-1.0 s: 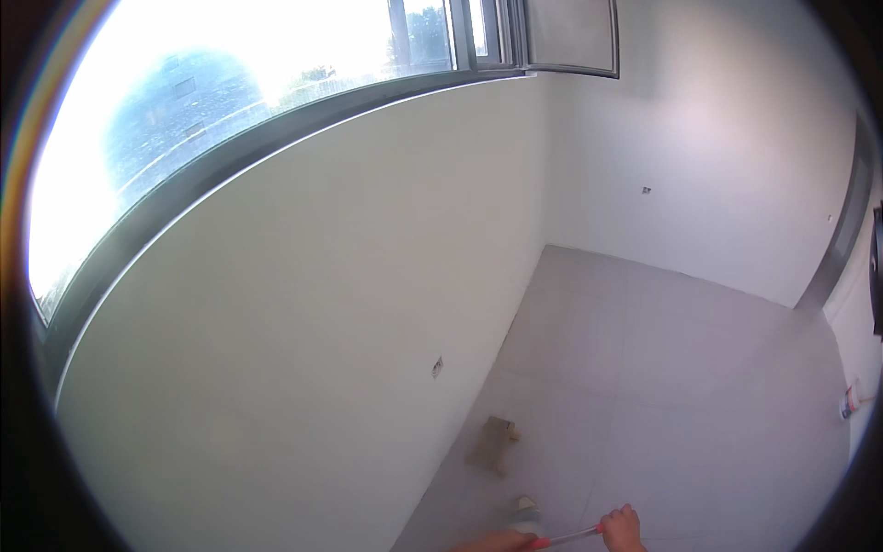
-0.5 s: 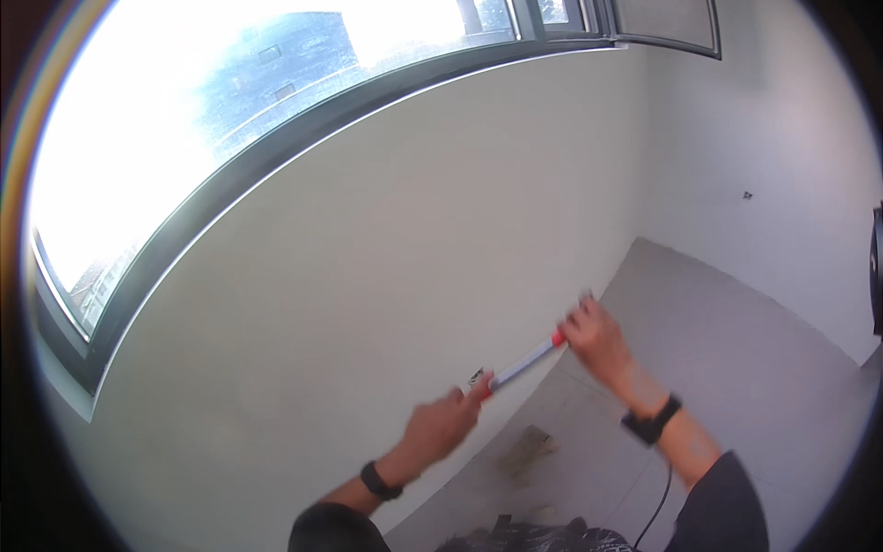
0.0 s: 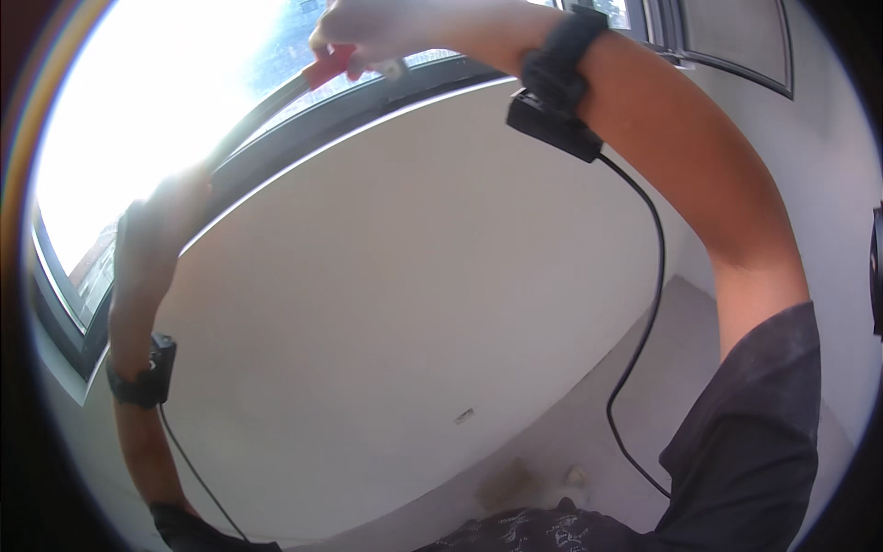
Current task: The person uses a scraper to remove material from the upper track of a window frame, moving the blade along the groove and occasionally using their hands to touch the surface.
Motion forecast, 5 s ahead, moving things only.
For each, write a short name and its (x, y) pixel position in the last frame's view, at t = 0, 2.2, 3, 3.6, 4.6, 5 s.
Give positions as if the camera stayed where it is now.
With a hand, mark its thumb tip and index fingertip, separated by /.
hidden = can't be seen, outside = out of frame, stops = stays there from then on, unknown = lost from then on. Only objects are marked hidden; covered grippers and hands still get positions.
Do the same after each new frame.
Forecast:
red-handled metal scraper: (262, 115) (236, 144) (230, 149) (187, 199) (224, 170) (243, 166)
left hand: (191, 200)/(191, 170) (158, 210)/(165, 167) (156, 213)/(160, 175) (120, 286)/(117, 235) (146, 243)/(149, 199) (167, 239)/(171, 192)
right hand: (334, 82)/(317, 80) (311, 114)/(294, 108) (308, 113)/(283, 129) (259, 163)/(247, 158) (301, 133)/(305, 130) (317, 133)/(303, 134)

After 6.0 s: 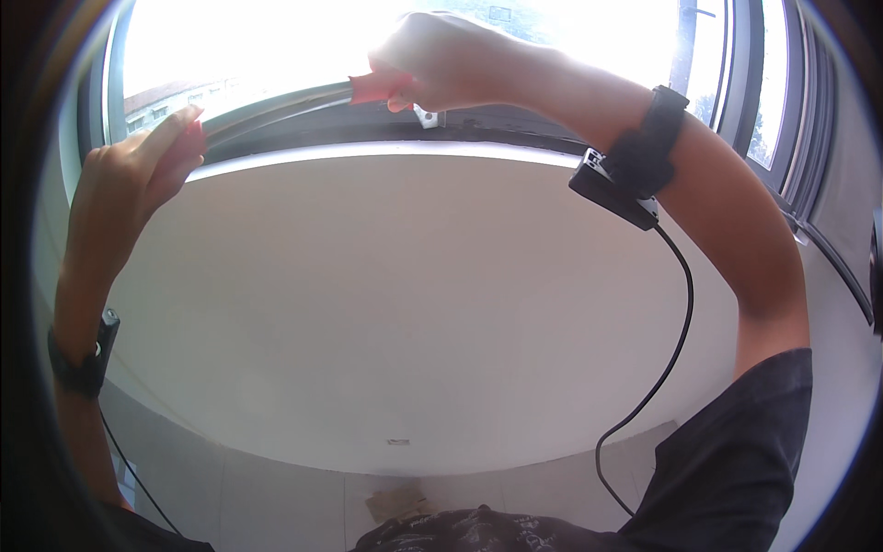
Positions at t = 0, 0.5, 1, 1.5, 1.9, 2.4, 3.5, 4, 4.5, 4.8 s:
red-handled metal scraper: (287, 105) (295, 99) (269, 91) (262, 125) (274, 125) (267, 118) (265, 107) (255, 90) (270, 89) (276, 87)
left hand: (192, 151)/(196, 117) (197, 144)/(203, 108) (162, 148)/(174, 104) (160, 217)/(158, 159) (170, 214)/(167, 160) (160, 204)/(162, 148) (147, 195)/(150, 133) (135, 165)/(146, 107) (131, 158)/(151, 97) (118, 162)/(142, 95)
right hand: (406, 92)/(408, 84) (401, 98)/(387, 88) (388, 83)/(385, 70) (375, 101)/(353, 81) (379, 99)/(360, 82) (379, 100)/(362, 80) (387, 89)/(385, 73) (353, 74)/(357, 64) (392, 81)/(384, 66) (432, 89)/(415, 68)

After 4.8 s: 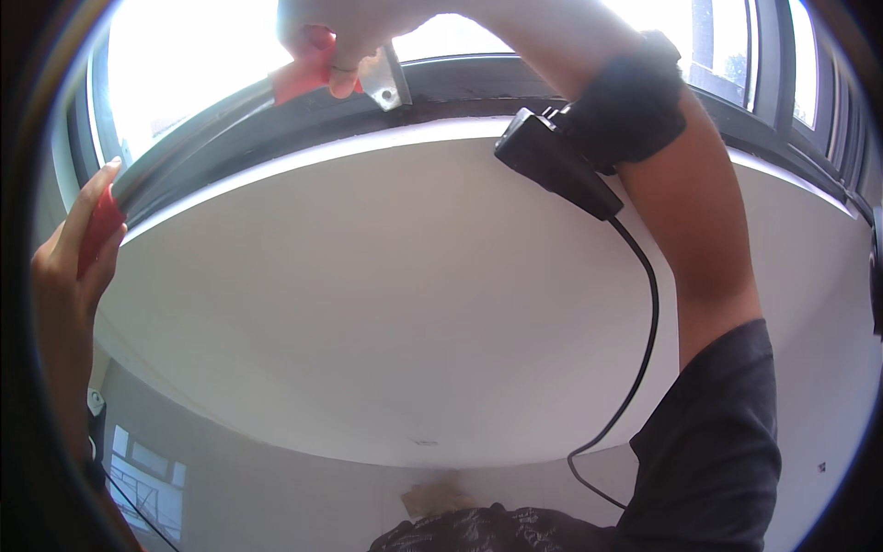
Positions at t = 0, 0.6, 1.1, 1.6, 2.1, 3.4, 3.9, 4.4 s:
red-handled metal scraper: (207, 128) (206, 120) (213, 115) (216, 117) (198, 121) (219, 115) (228, 108) (219, 116)
left hand: (108, 216)/(110, 163) (95, 222)/(99, 165) (105, 223)/(108, 164) (102, 232)/(105, 174) (91, 232)/(94, 176) (105, 227)/(106, 179) (107, 218)/(111, 168) (106, 219)/(109, 174)
right hand: (355, 85)/(338, 67) (367, 84)/(351, 60) (309, 76)/(289, 44) (383, 65)/(355, 50) (365, 61)/(340, 45) (380, 48)/(368, 41) (397, 49)/(380, 38) (402, 55)/(380, 43)

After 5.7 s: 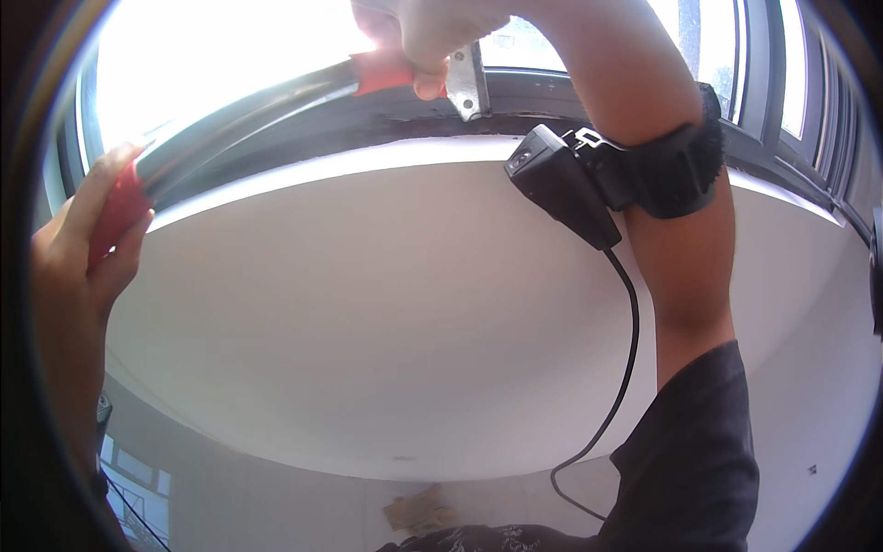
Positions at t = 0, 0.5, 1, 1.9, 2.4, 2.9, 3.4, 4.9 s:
red-handled metal scraper: (265, 108) (290, 104) (274, 131) (201, 137) (213, 127) (243, 113) (208, 143) (182, 141)
left hand: (126, 209)/(131, 154) (170, 177)/(177, 125) (165, 210)/(167, 161) (106, 229)/(108, 187) (121, 215)/(122, 168) (150, 190)/(148, 149) (127, 230)/(121, 192) (110, 219)/(110, 184)
right hand: (421, 73)/(409, 55) (440, 81)/(434, 62) (386, 88)/(372, 66) (335, 81)/(326, 61) (356, 70)/(356, 60) (373, 77)/(365, 62) (326, 93)/(303, 74) (306, 74)/(305, 70)

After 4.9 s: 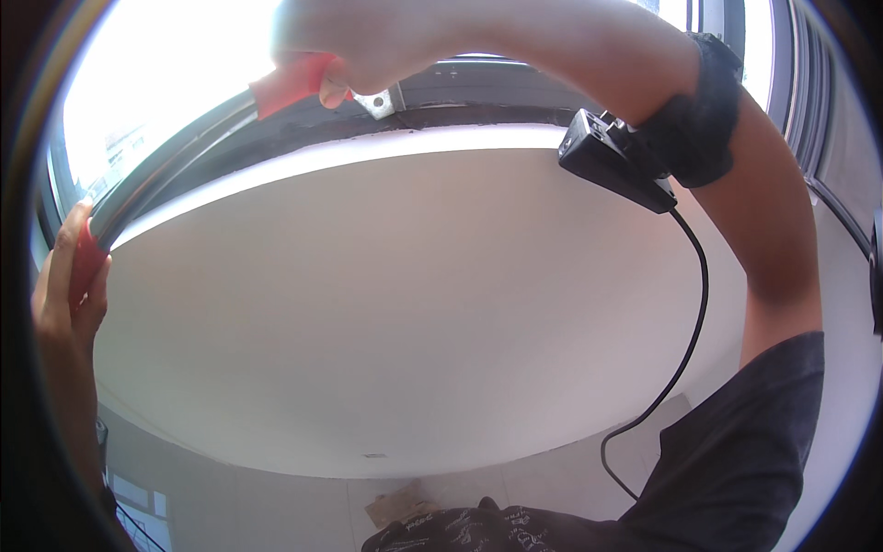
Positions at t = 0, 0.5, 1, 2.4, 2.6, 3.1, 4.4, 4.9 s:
red-handled metal scraper: (182, 149) (177, 161) (177, 145) (226, 117) (230, 108) (251, 105) (237, 118) (275, 100)
left hand: (91, 252)/(88, 210) (97, 254)/(95, 212) (93, 243)/(91, 199) (120, 204)/(122, 148) (126, 189)/(131, 137) (147, 195)/(145, 148) (126, 210)/(127, 162) (142, 179)/(153, 129)
right hand: (344, 74)/(336, 70) (302, 97)/(279, 72) (307, 95)/(288, 70) (374, 69)/(351, 79) (393, 61)/(389, 56) (388, 68)/(387, 54) (374, 85)/(355, 60) (409, 77)/(399, 60)

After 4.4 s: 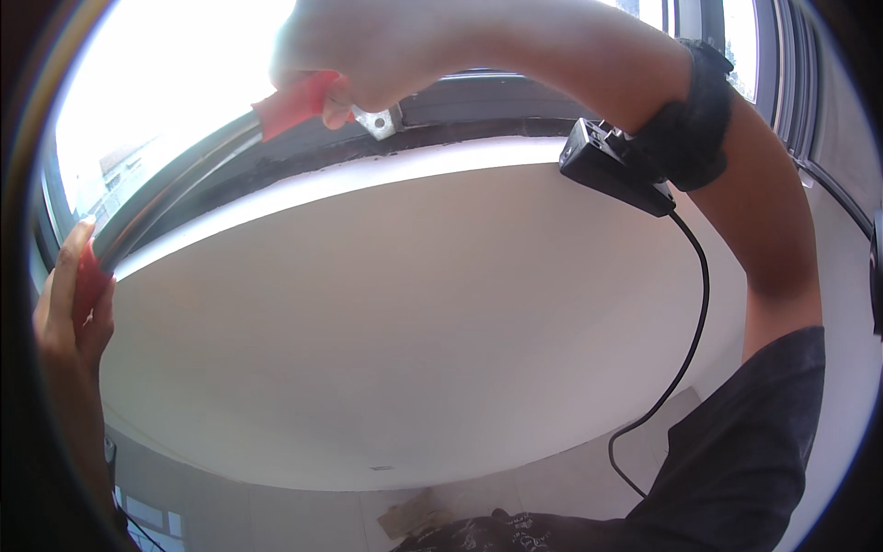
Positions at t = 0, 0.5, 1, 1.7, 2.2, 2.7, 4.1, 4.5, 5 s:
red-handled metal scraper: (186, 171) (220, 149) (260, 146) (142, 215) (146, 199) (153, 190) (254, 35) (276, 52) (268, 78)
left hand: (97, 274)/(89, 229) (105, 246)/(104, 197) (154, 242)/(143, 206) (91, 311)/(75, 275) (86, 294)/(78, 257) (83, 292)/(79, 254) unknown
right hand: (328, 116)/(304, 89) (367, 102)/(353, 83) (391, 94)/(379, 90) (238, 144)/(218, 123) (249, 131)/(229, 110) (274, 103)/(269, 93) (276, 110)/(285, 108) (267, 109)/(259, 100) (266, 100)/(275, 83)

